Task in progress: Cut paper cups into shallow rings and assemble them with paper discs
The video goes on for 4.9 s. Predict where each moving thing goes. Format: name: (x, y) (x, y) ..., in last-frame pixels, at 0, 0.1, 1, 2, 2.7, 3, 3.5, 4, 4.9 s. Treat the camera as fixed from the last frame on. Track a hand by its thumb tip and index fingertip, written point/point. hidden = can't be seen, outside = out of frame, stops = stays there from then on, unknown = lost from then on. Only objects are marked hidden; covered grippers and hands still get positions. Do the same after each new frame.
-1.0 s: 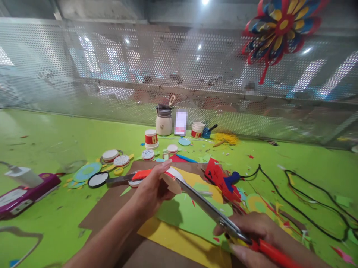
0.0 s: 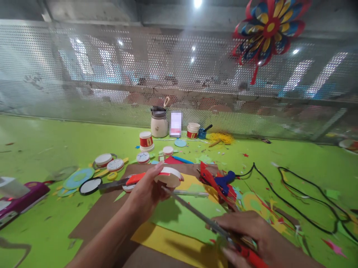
large scissors with red and yellow handles: (224, 234) (226, 224) hidden (220, 223) (219, 220) stops
shallow red and white paper cup ring: (169, 177) (169, 175) (163, 174) (169, 167) stops
left hand: (168, 163)/(174, 177) (166, 163)/(177, 176) (153, 162)/(173, 169) (161, 169)/(174, 155) (163, 169)/(175, 156) (163, 170)/(175, 156) (163, 169)/(175, 156) stops
right hand: (227, 249)/(210, 241) (226, 242)/(209, 229) unknown

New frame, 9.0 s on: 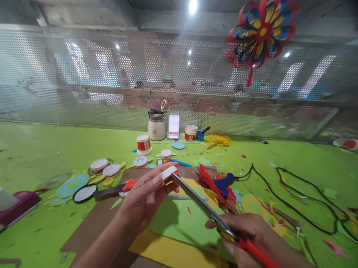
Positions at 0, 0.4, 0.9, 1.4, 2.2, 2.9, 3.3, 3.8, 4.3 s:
large scissors with red and yellow handles: (223, 226) (223, 227) (224, 229) (220, 221) (217, 216) (218, 213) (221, 212) stops
left hand: (163, 175)/(176, 164) (162, 176)/(175, 165) (161, 176)/(174, 165) (172, 179)/(170, 161) (179, 184)/(173, 161) stops
right hand: (221, 245)/(212, 238) (220, 246)/(209, 236) (222, 246)/(209, 236) (213, 239)/(208, 233) (229, 233)/(209, 208) (234, 230)/(215, 205) (241, 230)/(218, 203) (244, 228)/(221, 203) (244, 228)/(222, 204)

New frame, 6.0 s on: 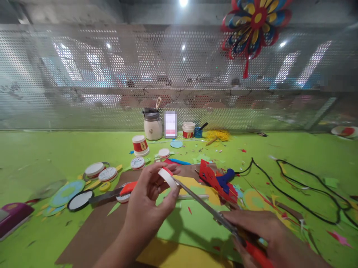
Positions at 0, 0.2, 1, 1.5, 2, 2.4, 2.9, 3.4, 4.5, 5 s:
large scissors with red and yellow handles: (225, 222) (224, 220) (224, 216) (226, 219) (224, 218) (224, 220) (225, 222) (236, 197) (196, 220) (197, 227)
shallow red and white paper cup ring: (168, 178) (168, 178) (169, 179) (169, 179) (170, 178) (169, 180) (169, 180) (169, 181) (179, 181) (190, 190)
left hand: (178, 184)/(168, 168) (178, 185)/(168, 168) (182, 187)/(171, 169) (180, 185)/(171, 168) (181, 187)/(171, 169) (181, 187)/(172, 170) (179, 186)/(171, 169) (178, 185)/(172, 165) (178, 188)/(176, 164) (192, 200)/(184, 178)
right hand: (243, 241)/(216, 228) (243, 239)/(218, 228) (246, 233)/(218, 208) (238, 240)/(216, 213) (243, 239)/(219, 210) (239, 241)/(216, 215) (247, 251)/(228, 249) (243, 215)/(222, 202) (214, 213)/(204, 201) (208, 199)/(201, 205)

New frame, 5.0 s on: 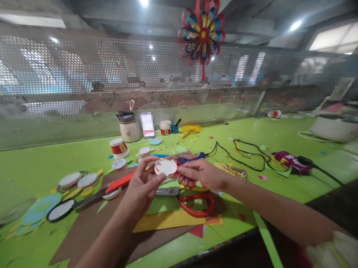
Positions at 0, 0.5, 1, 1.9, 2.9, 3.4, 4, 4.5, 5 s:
shallow red and white paper cup ring: (166, 167) (172, 173) (170, 174) (177, 177) (189, 177) (187, 178) (187, 174) (188, 183) (178, 197)
orange utility knife: (107, 189) (107, 189) (107, 189) (107, 189) (107, 189) (125, 183) (129, 184) (121, 206) (121, 206)
left hand: (166, 172)/(160, 161) (174, 182)/(170, 162) (173, 182)/(170, 166) (177, 192)/(175, 163) (122, 187)/(118, 169) (123, 186)/(128, 176) (140, 183)/(135, 186) (115, 190)/(113, 183) unknown
right hand: (178, 170)/(176, 178) (176, 171)/(177, 181) (181, 176)/(176, 167) (180, 188)/(178, 169) (192, 184)/(186, 172) (191, 185)/(183, 173) (190, 183)/(184, 171) (191, 188)/(186, 179) (184, 204)/(171, 187)

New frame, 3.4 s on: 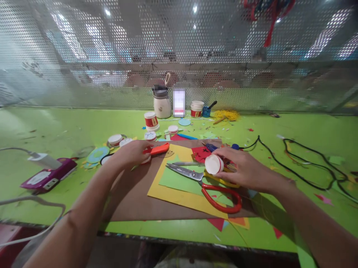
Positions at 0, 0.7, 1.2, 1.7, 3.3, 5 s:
shallow red and white paper cup ring: (214, 165) (215, 161) (214, 170) (199, 179) (189, 184) (189, 184)
orange utility knife: (152, 151) (156, 154) (148, 170) stops
left hand: (151, 154)/(155, 146) (165, 155)/(161, 156) (144, 155)/(143, 148) unknown
right hand: (217, 173)/(210, 158) (216, 170)/(212, 156) (215, 176)/(211, 165) (204, 188)/(194, 168) (188, 171)/(186, 164) (148, 158)/(147, 155)

